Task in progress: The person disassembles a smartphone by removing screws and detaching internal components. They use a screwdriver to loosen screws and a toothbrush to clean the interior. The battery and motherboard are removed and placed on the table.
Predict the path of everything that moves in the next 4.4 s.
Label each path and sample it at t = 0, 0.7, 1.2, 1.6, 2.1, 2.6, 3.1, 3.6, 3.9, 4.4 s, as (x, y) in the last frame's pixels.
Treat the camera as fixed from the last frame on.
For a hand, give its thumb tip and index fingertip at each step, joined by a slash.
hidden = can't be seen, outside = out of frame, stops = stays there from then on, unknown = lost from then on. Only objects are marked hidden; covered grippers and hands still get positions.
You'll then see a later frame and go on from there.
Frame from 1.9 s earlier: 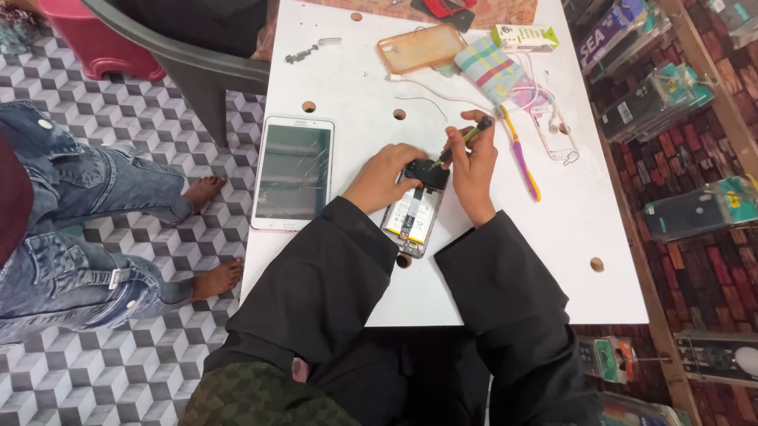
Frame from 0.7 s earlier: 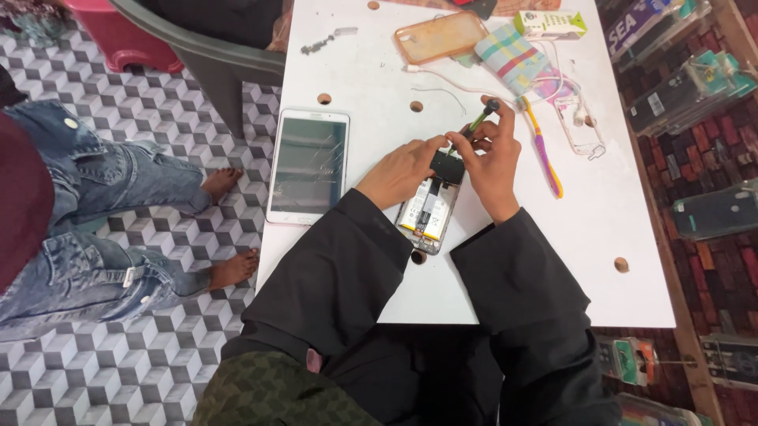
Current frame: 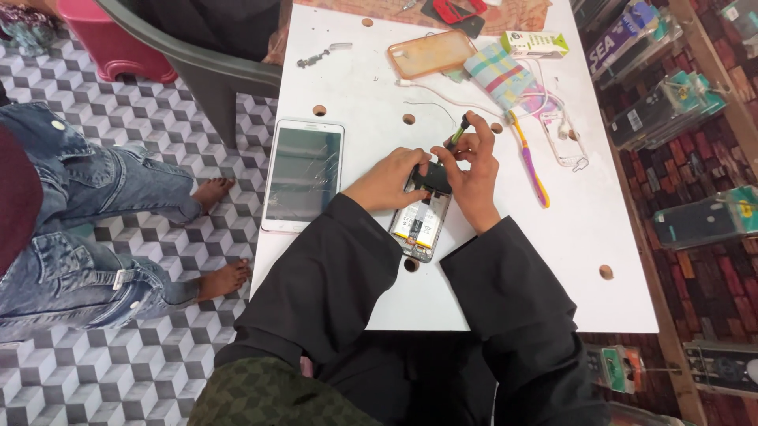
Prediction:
left hand: (424, 197)/(428, 165) (426, 193)/(424, 169) (426, 192)/(424, 170) (425, 193)/(424, 170) (428, 193)/(420, 173) (418, 180)/(423, 170) (416, 179)/(421, 170) (415, 172)/(425, 166) (420, 183)/(430, 160) (425, 183)/(423, 156)

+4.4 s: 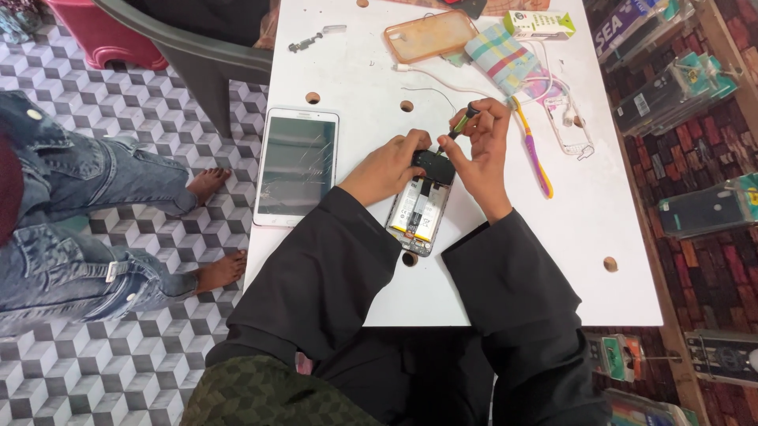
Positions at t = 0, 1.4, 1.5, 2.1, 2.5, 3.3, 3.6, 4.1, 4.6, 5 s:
left hand: (425, 172)/(423, 144) (424, 174)/(423, 151) (425, 175)/(423, 152) (424, 169)/(431, 158) (425, 177)/(429, 160) (421, 173)/(420, 144) (418, 174)/(420, 146) (420, 174)/(423, 151) (419, 174)/(422, 153) (423, 176)/(428, 143)
right hand: (440, 140)/(472, 106) (449, 140)/(473, 108) (448, 142)/(474, 110) (460, 133)/(486, 105) (455, 135)/(479, 105) (444, 140)/(468, 103) (448, 134)/(472, 106) (450, 135)/(475, 105) (442, 137)/(471, 104) (441, 137)/(472, 108)

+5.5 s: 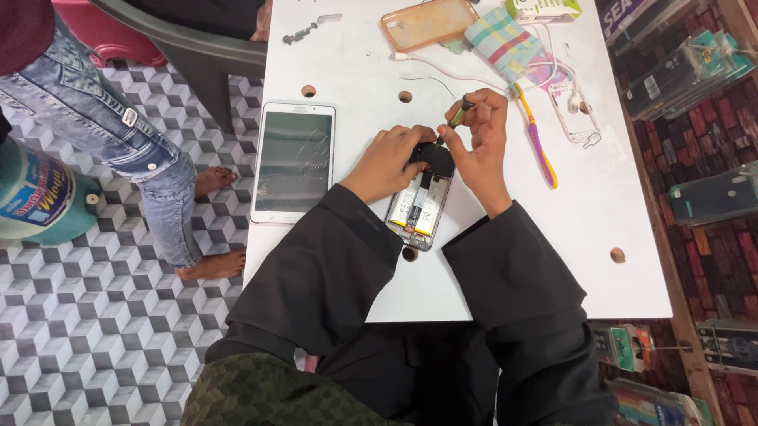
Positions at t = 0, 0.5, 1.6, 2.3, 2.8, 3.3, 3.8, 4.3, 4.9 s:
green and black screwdriver: (456, 118) (458, 118) (460, 116) (472, 137) (459, 148) (466, 129) (465, 129) (455, 134) (459, 129)
black motherboard cover: (434, 159) (434, 159) (434, 159) (435, 158) (438, 154) (435, 146) (435, 143) (427, 144) (432, 136)
left hand: (426, 168)/(431, 139) (428, 169)/(433, 139) (427, 164)/(430, 139) (427, 167)/(431, 144) (425, 163)/(429, 144) (423, 153)/(428, 142) (427, 147)/(429, 136) (420, 145)/(424, 132) (416, 136)/(420, 123)
right hand: (439, 128)/(468, 97) (444, 128)/(472, 98) (447, 128)/(474, 97) (443, 153)/(457, 135) (440, 173)/(452, 146) (448, 131)/(451, 137) (445, 131)/(449, 133) (438, 131)/(445, 140) (444, 128)/(441, 131)

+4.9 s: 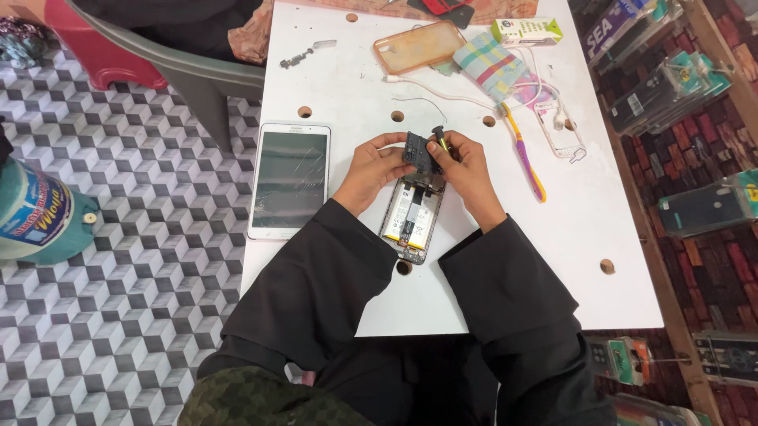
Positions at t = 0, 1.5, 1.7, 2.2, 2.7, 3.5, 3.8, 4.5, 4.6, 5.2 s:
green and black screwdriver: (445, 146) (444, 160) (435, 165) (436, 163) (430, 168) (440, 167) (419, 175) stops
black motherboard cover: (418, 154) (425, 172) (420, 176) (414, 172) (416, 172) (409, 167) (403, 163) stops
left hand: (404, 153)/(408, 140) (396, 151)/(397, 143) (410, 162)/(412, 153) (406, 157)/(401, 143) (404, 160)/(405, 148) (389, 155)/(392, 149) (392, 160)/(391, 152) (392, 162)/(393, 142) (392, 163)/(393, 144) (393, 163)/(398, 131)
right hand: (431, 145)/(428, 148) (431, 163)/(439, 141) (421, 165)/(425, 143) (421, 165)/(412, 150) (427, 167)/(415, 153) (434, 170)/(420, 156) (414, 181)/(406, 168) (409, 176)/(409, 166) stops

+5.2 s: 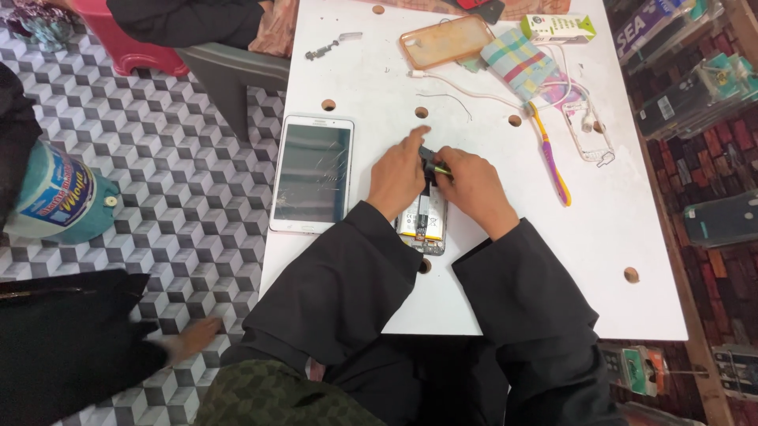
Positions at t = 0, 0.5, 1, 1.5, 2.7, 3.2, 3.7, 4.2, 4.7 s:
green and black screwdriver: (443, 172) (442, 163) (480, 145) (477, 151) (456, 170) (450, 175) (461, 170) (455, 169) (453, 165)
black motherboard cover: (429, 160) (435, 158) (442, 158) (442, 155) (480, 148) stops
left hand: (417, 161)/(425, 128) (424, 168)/(433, 132) (422, 166)/(429, 134) (427, 161)/(429, 132) (426, 183)/(429, 173) (420, 170)/(427, 167) (408, 163)/(419, 154) (411, 158)/(416, 154) (401, 163)/(409, 158)
right hand: (439, 173)/(440, 162) (439, 170)/(446, 157) (470, 156)/(477, 152) (463, 147)/(464, 149) (449, 179)/(445, 164) (441, 183)/(444, 175) (440, 174)/(442, 159) (441, 173)/(434, 152) (442, 168)/(432, 152)

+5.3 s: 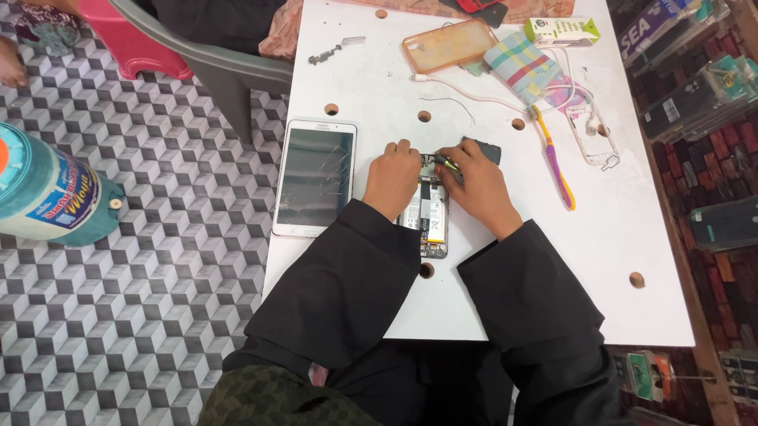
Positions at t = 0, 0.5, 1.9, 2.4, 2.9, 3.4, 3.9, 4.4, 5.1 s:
green and black screwdriver: (450, 164) (446, 165) (462, 157) (485, 145) (543, 140) (496, 150) (462, 170) (490, 144) (532, 140)
opened smartphone body: (425, 206) (425, 206) (425, 206) (425, 206) (431, 208) (423, 192) stops
phone motherboard: (428, 168) (431, 165) (436, 164) (456, 160) (519, 149) (521, 153) (524, 157) (524, 157) hidden
white and yellow phone battery: (424, 214) (424, 214) (424, 214) (424, 214) (432, 216) (428, 200) (427, 197) (440, 167) (506, 180)
left hand: (405, 170)/(409, 165) (413, 173)/(419, 165) (426, 160)/(418, 153) (435, 159)/(434, 150) (429, 248)/(453, 200) (435, 228)/(444, 170) (433, 225)/(441, 159) (438, 168)/(439, 128) (415, 157)/(423, 144)
right hand: (438, 169)/(440, 155) (438, 170)/(435, 152) (448, 161)/(441, 149) (466, 153)/(463, 134) (538, 144)/(534, 131) (494, 152)/(490, 139) (455, 176)/(448, 158) (472, 145)/(468, 146) (512, 141)/(511, 145)

